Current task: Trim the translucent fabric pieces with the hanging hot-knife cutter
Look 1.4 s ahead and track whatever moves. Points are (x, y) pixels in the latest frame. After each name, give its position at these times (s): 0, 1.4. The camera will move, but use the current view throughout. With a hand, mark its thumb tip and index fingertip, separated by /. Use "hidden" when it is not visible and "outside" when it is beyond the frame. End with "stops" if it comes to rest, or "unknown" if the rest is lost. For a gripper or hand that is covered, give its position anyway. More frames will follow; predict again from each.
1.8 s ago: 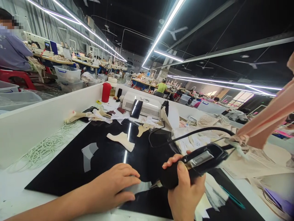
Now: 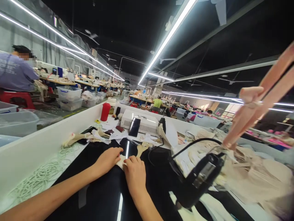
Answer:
left hand: (120, 157)/(123, 152) outside
right hand: (127, 164)/(124, 165) outside

